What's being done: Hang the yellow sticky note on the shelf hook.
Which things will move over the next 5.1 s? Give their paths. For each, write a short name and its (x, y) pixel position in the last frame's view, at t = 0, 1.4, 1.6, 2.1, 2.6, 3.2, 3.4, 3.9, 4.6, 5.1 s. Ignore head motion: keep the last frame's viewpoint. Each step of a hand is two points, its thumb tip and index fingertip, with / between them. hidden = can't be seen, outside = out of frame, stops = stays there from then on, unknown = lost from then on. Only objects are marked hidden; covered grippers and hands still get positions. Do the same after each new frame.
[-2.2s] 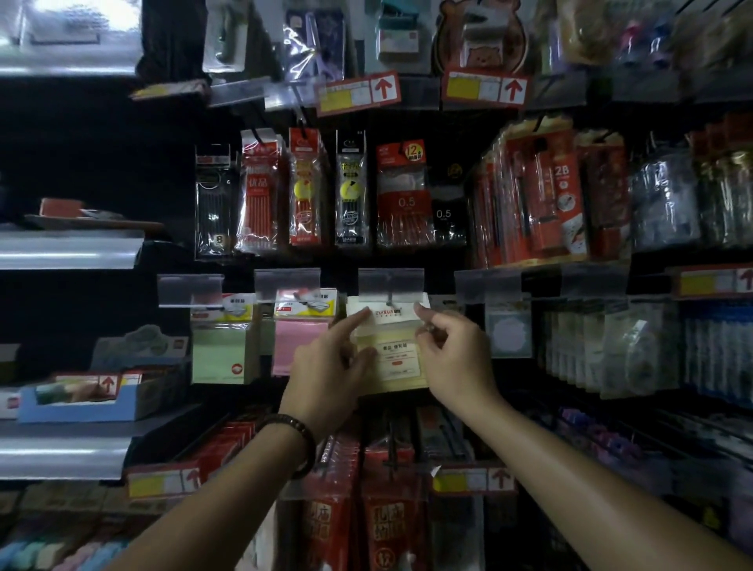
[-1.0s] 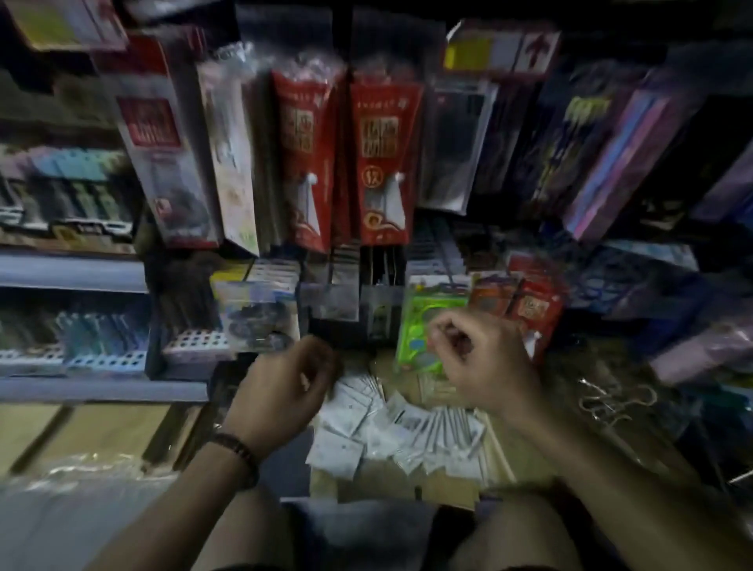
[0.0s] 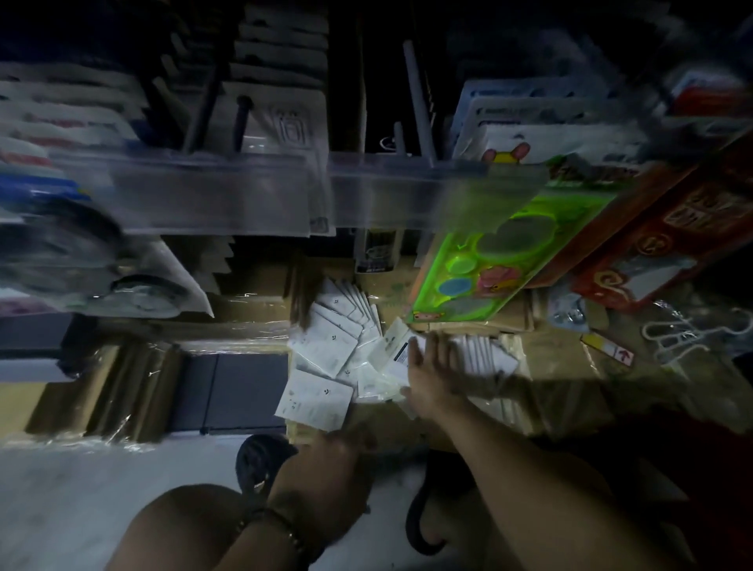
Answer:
yellow sticky note pack: hidden (411, 437) (414, 460) (546, 523) hidden hidden hidden hidden hidden hidden
yellow sticky note pack: hidden (374, 373) (340, 396) (193, 343) hidden hidden hidden hidden hidden hidden
left hand: (370, 458)/(376, 430) (399, 466)/(402, 417) (386, 493)/(390, 442) outside/(296, 410) unknown
right hand: (399, 383)/(418, 333) (450, 436)/(460, 420) (465, 467)/(457, 437) (734, 566)/outside unknown

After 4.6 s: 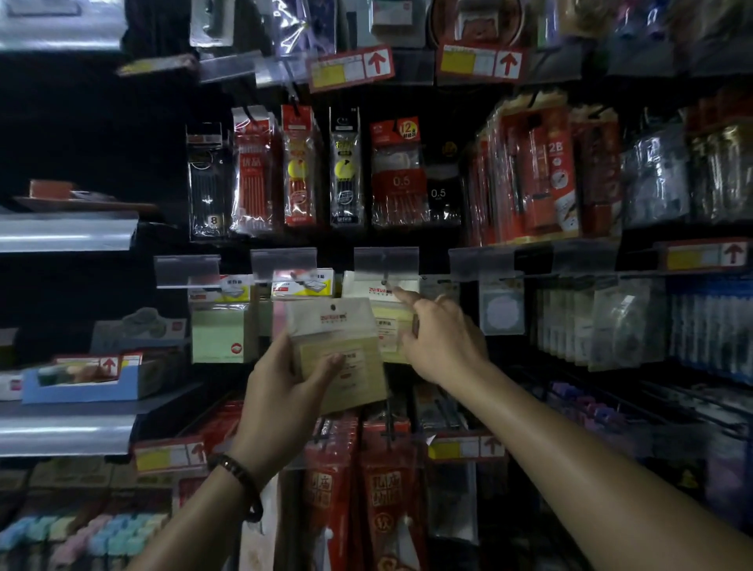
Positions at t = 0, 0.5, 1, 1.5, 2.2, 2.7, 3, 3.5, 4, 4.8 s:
yellow sticky note pack: (337, 353) (375, 332) (383, 320) (383, 315) (380, 287) stops
left hand: (337, 358)/(329, 330) (361, 331)/(358, 314) (363, 324)/(364, 289) (371, 354)/(369, 300) outside outside outside outside outside outside
right hand: (402, 321)/(398, 281) (396, 345)/(407, 296) (402, 327)/(414, 285) (403, 339)/(410, 290) outside outside outside outside outside outside

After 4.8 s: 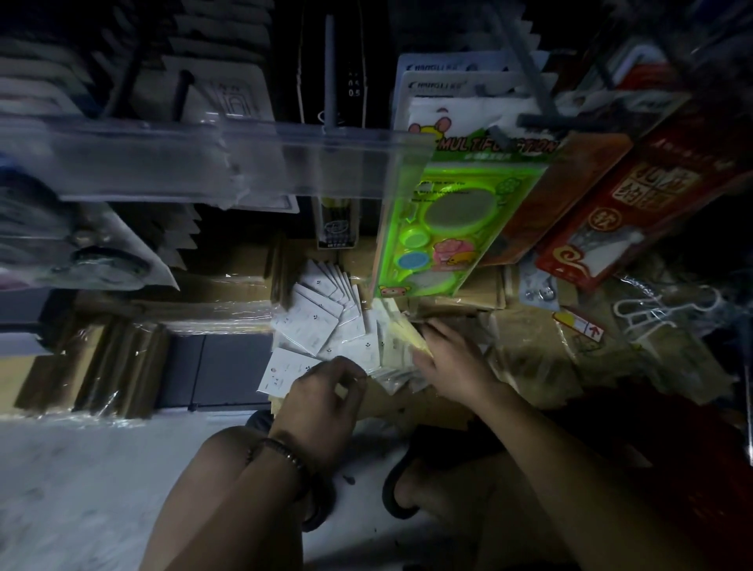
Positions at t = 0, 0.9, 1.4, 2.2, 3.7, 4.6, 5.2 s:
yellow sticky note pack: (404, 330) (385, 408) hidden hidden hidden hidden hidden
left hand: (361, 380)/(362, 378) (351, 461)/(360, 384) unknown
right hand: (412, 349)/(414, 333) (461, 461)/(451, 425) unknown

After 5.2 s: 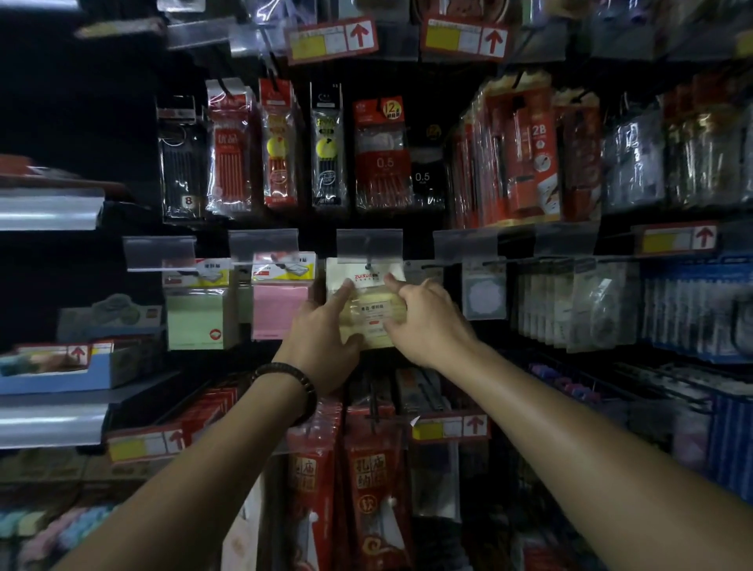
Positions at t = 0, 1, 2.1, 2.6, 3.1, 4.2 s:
left hand: (359, 335)/(349, 275) outside outside outside outside outside
right hand: (386, 315)/(391, 267) outside outside outside outside outside

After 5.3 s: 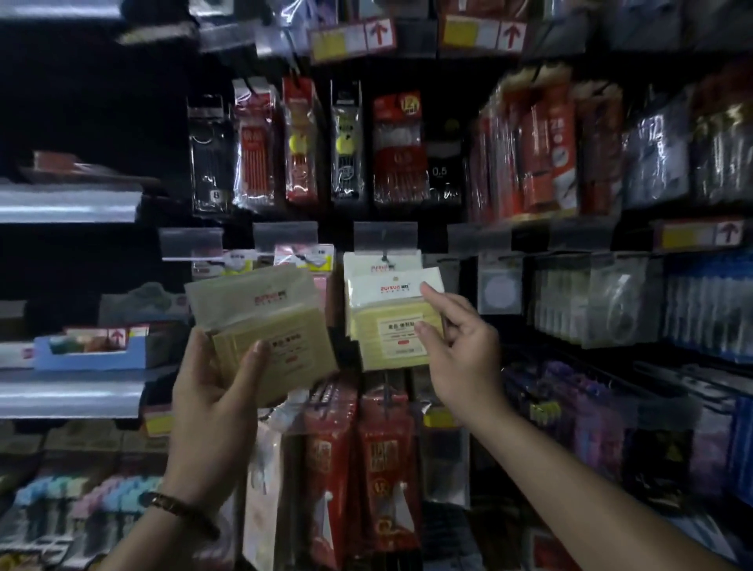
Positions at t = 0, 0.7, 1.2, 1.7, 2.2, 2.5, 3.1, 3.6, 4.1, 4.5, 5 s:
yellow sticky note pack: (397, 319) (382, 296) (382, 283) (377, 259) hidden hidden hidden hidden hidden hidden hidden
yellow sticky note pack: (268, 333) (285, 319) (327, 331) (379, 311) (381, 291) (384, 291) (383, 293) hidden hidden hidden hidden
yellow sticky note pack: hidden hidden (266, 304) (309, 325) (295, 328) (305, 329) (321, 326) (380, 304) (386, 288) (384, 291) (382, 294)
left hand: (259, 347)/(245, 318) (270, 330)/(263, 301) (310, 331)/(307, 312) (319, 327)/(320, 311) (285, 330)/(281, 317) (294, 334)/(290, 316) (310, 328)/(308, 312) (362, 310)/(344, 290) (361, 290)/(357, 264) (361, 296)/(358, 263) (370, 298)/(363, 257)
right hand: (423, 325)/(425, 287) (403, 291)/(409, 261) (381, 303)/(395, 269) (400, 316)/(411, 277) (403, 293)/(412, 258) (403, 294)/(413, 260) (404, 287)/(408, 267) (407, 303)/(416, 266) (411, 279)/(421, 251) (412, 281)/(418, 256) (406, 285)/(413, 259)

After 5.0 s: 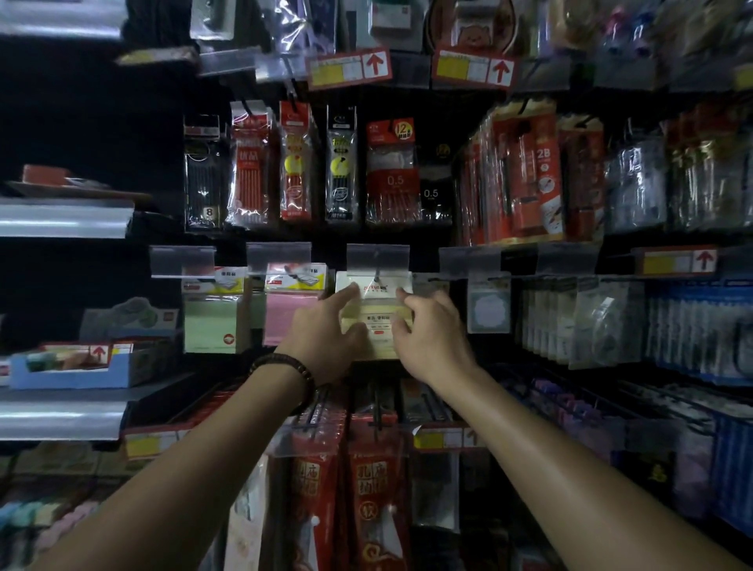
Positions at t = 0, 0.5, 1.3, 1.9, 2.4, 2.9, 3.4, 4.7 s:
yellow sticky note pack: hidden hidden outside outside outside outside outside (380, 329)
yellow sticky note pack: hidden hidden hidden hidden hidden hidden outside (269, 376)
left hand: (362, 319)/(355, 277) (375, 434)/(378, 392) outside outside outside outside outside (259, 376)/(254, 351)
right hand: (398, 306)/(405, 280) (445, 421)/(440, 399) outside outside outside outside outside (403, 334)/(408, 298)

